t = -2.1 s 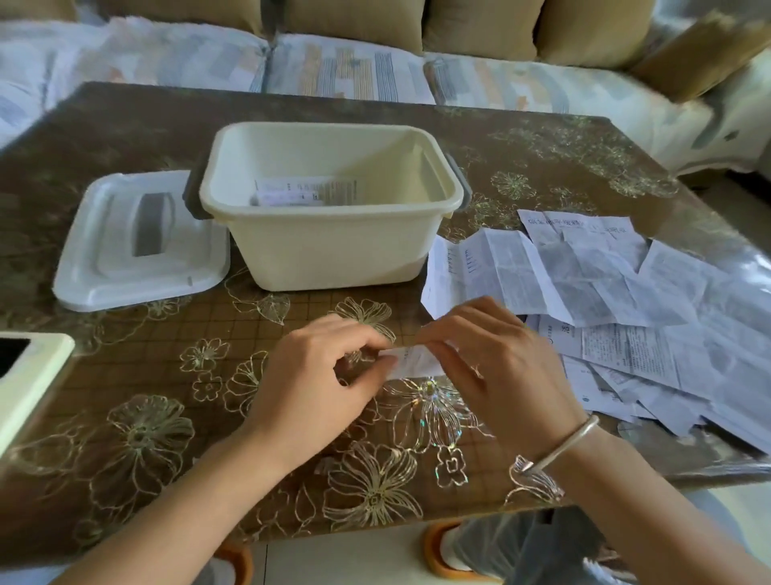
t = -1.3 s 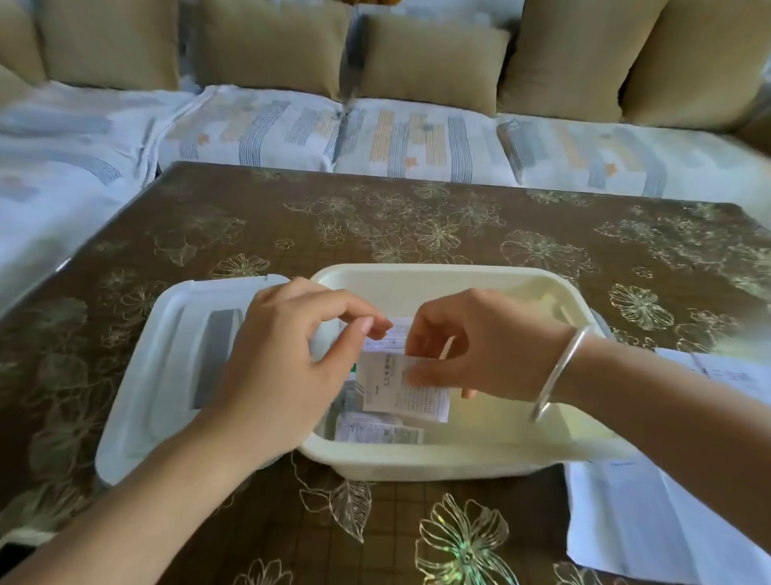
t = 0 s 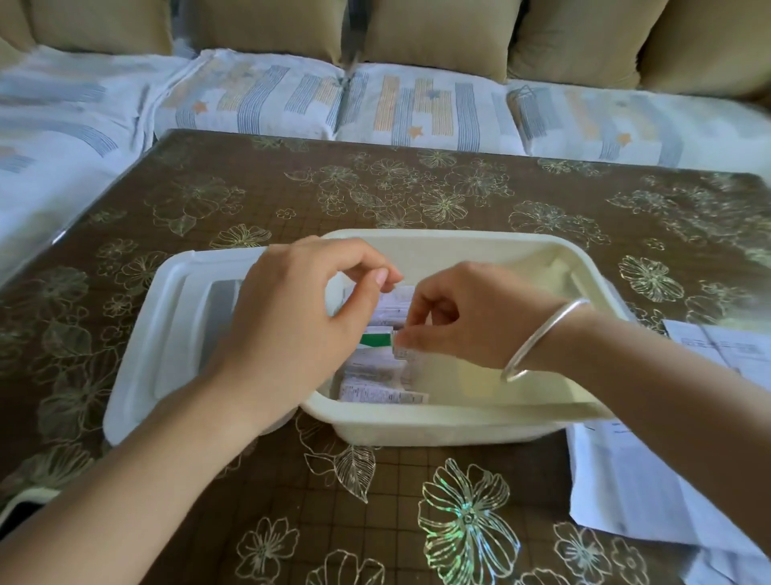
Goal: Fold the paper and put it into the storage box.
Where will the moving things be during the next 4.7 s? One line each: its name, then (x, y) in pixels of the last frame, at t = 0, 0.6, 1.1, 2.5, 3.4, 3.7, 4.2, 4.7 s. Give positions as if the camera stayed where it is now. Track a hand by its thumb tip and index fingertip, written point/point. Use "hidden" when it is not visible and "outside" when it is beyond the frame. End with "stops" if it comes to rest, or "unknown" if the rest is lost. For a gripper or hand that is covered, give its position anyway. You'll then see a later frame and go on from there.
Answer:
left hand: (379, 268)/(402, 276) outside outside outside outside outside/(436, 584) outside outside
right hand: (383, 333)/(415, 335) outside outside (591, 569)/(577, 559) outside outside (515, 581)/(534, 529) (486, 565)/(498, 498)

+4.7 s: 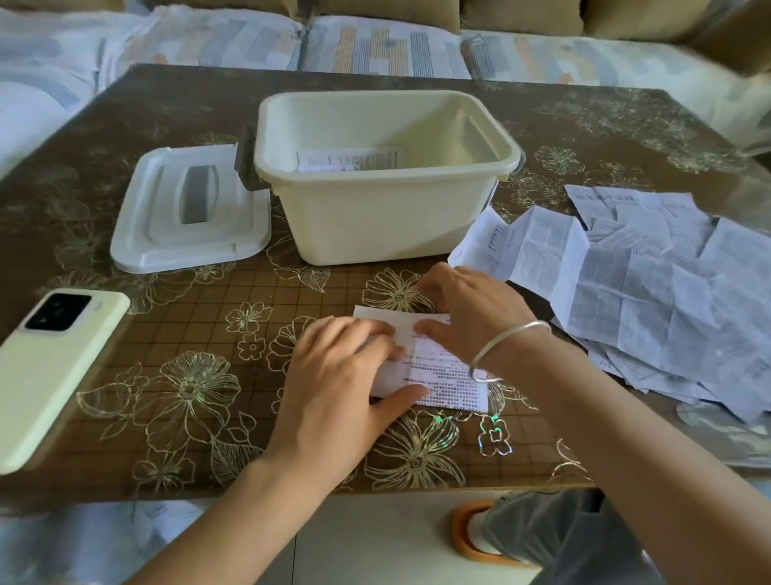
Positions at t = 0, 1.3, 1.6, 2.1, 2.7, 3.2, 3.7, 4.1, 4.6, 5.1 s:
white leaflet with logo and bold heading: (419, 359) (406, 341) (414, 359) (399, 364) (403, 364) (403, 364) (401, 349) (417, 370) (423, 368) (417, 373)
left hand: (430, 382)/(399, 361) (338, 384)/(383, 357) (398, 366)/(379, 355) (385, 370)/(380, 348) (383, 385)/(386, 356) (382, 387)/(391, 354) (344, 374)/(389, 352) (377, 384)/(389, 374) (412, 371)/(404, 339) (408, 368)/(410, 358)
right hand: (409, 318)/(419, 281) (436, 350)/(432, 360) (423, 322)/(423, 332) (401, 327)/(412, 326) (400, 365)/(412, 361) (405, 387)/(407, 365) (407, 361)/(398, 369) (459, 395)/(442, 388) (435, 368)/(454, 337) (432, 375)/(424, 361)

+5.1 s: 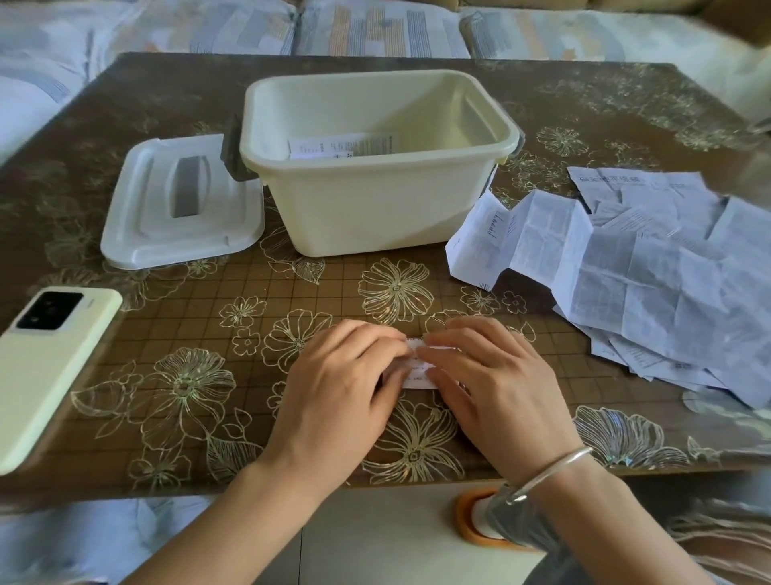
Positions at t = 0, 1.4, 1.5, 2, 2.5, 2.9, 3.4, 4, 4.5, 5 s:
white leaflet with logo and bold heading: (416, 365) (340, 115) (327, 141) (317, 206) (315, 202) (312, 196) (323, 210) (323, 194) hidden hidden
left hand: (406, 361)/(408, 350) (287, 80)/(315, 97) (289, 85)/(314, 102) (290, 89)/(316, 106) (291, 92)/(318, 107) (289, 91)/(316, 108) (289, 91)/(316, 109) (285, 81)/(313, 100) (462, 129)/(466, 158) (552, 318)/(570, 298)
right hand: (431, 367)/(422, 353) (350, 116)/(350, 111) (332, 141)/(334, 135) (319, 218)/(342, 200) (325, 195)/(333, 172) (312, 205)/(326, 167) (314, 220)/(333, 187) (295, 164)/(330, 154) (505, 210)/(520, 227) (639, 334)/(637, 272)

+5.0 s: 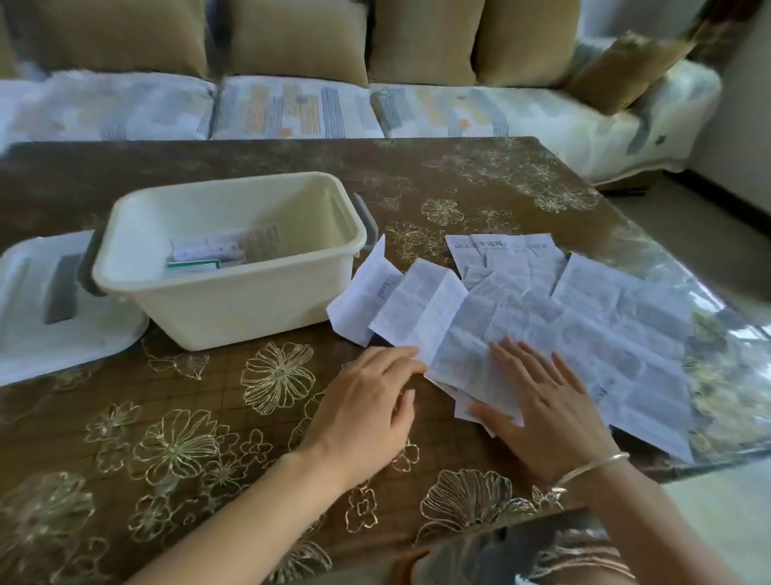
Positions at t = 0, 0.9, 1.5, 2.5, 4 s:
white leaflet with blank back: hidden (461, 397) (320, 453) (296, 448) (289, 432)
left hand: (414, 389)/(430, 368) (416, 378)/(432, 334) (305, 476)/(325, 430) (275, 440)/(247, 436) (218, 471)/(256, 418)
right hand: (477, 399)/(489, 334) (451, 460)/(454, 428) (348, 516)/(343, 454) (327, 424)/(337, 386) (312, 453)/(290, 448)

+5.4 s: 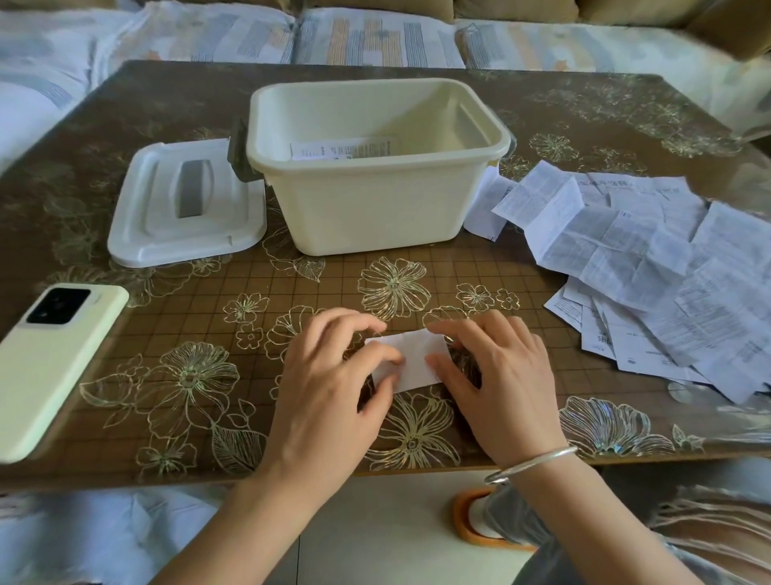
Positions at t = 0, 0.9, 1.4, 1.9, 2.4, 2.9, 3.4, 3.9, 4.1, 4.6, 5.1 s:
white leaflet with blank back: (407, 359) (413, 364) (386, 130) (364, 106) (336, 155) (321, 192) (312, 194) (318, 184) (327, 185) hidden hidden
left hand: (392, 371)/(394, 355) (409, 326)/(419, 319) (361, 136)/(361, 129) (293, 88)/(305, 132) (269, 62)/(298, 131) (281, 47)/(305, 71) (292, 80)/(309, 88) (291, 84)/(308, 88) (286, 79)/(304, 84) (454, 95)/(462, 110) (484, 258)/(501, 259)
right hand: (433, 350)/(433, 326) (414, 350)/(426, 339) (398, 133)/(403, 136) (371, 93)/(374, 100) (318, 148)/(322, 145) (309, 205)/(318, 192) (317, 192)/(324, 180) (302, 198)/(306, 172) (306, 161)/(313, 149) (493, 161)/(498, 169) (501, 257)/(527, 235)

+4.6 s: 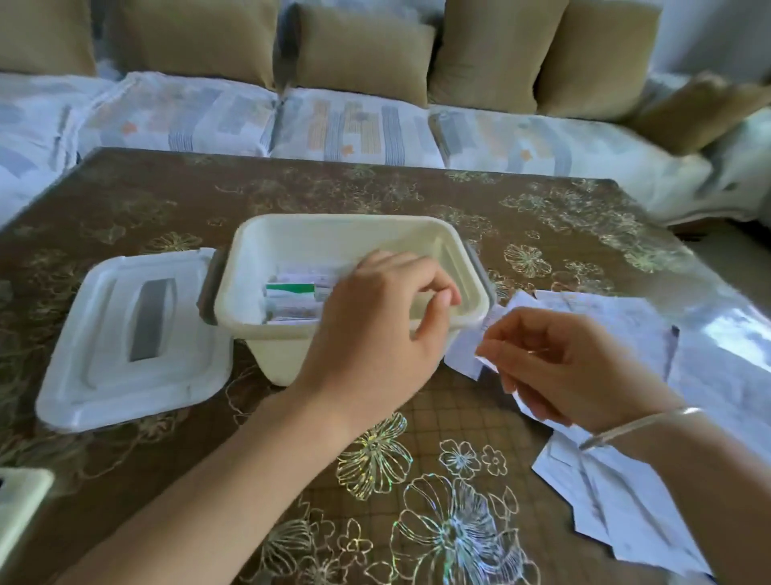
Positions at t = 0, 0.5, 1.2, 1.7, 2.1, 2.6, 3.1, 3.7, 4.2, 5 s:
long creased leaflet: (548, 344) (548, 344) (539, 413) (459, 462) (465, 455) (381, 469) (357, 482) (345, 484) (342, 490) (359, 478)
left hand: (443, 291)/(451, 301) (475, 440)/(492, 442) (450, 459)/(483, 413) outside/(395, 539) (453, 527)/(429, 470) (340, 420)/(378, 423) (292, 476)/(261, 407) (271, 498)/(317, 442) (341, 564)/(327, 444) (350, 564)/(328, 438)
right hand: (482, 346)/(488, 359) (491, 429)/(513, 376) (592, 512)/(565, 489) (544, 533)/(532, 533) (553, 547)/(537, 517) (461, 575)/(422, 536) outside (366, 493)/(381, 398) (367, 495)/(380, 400) (409, 442)/(439, 488)

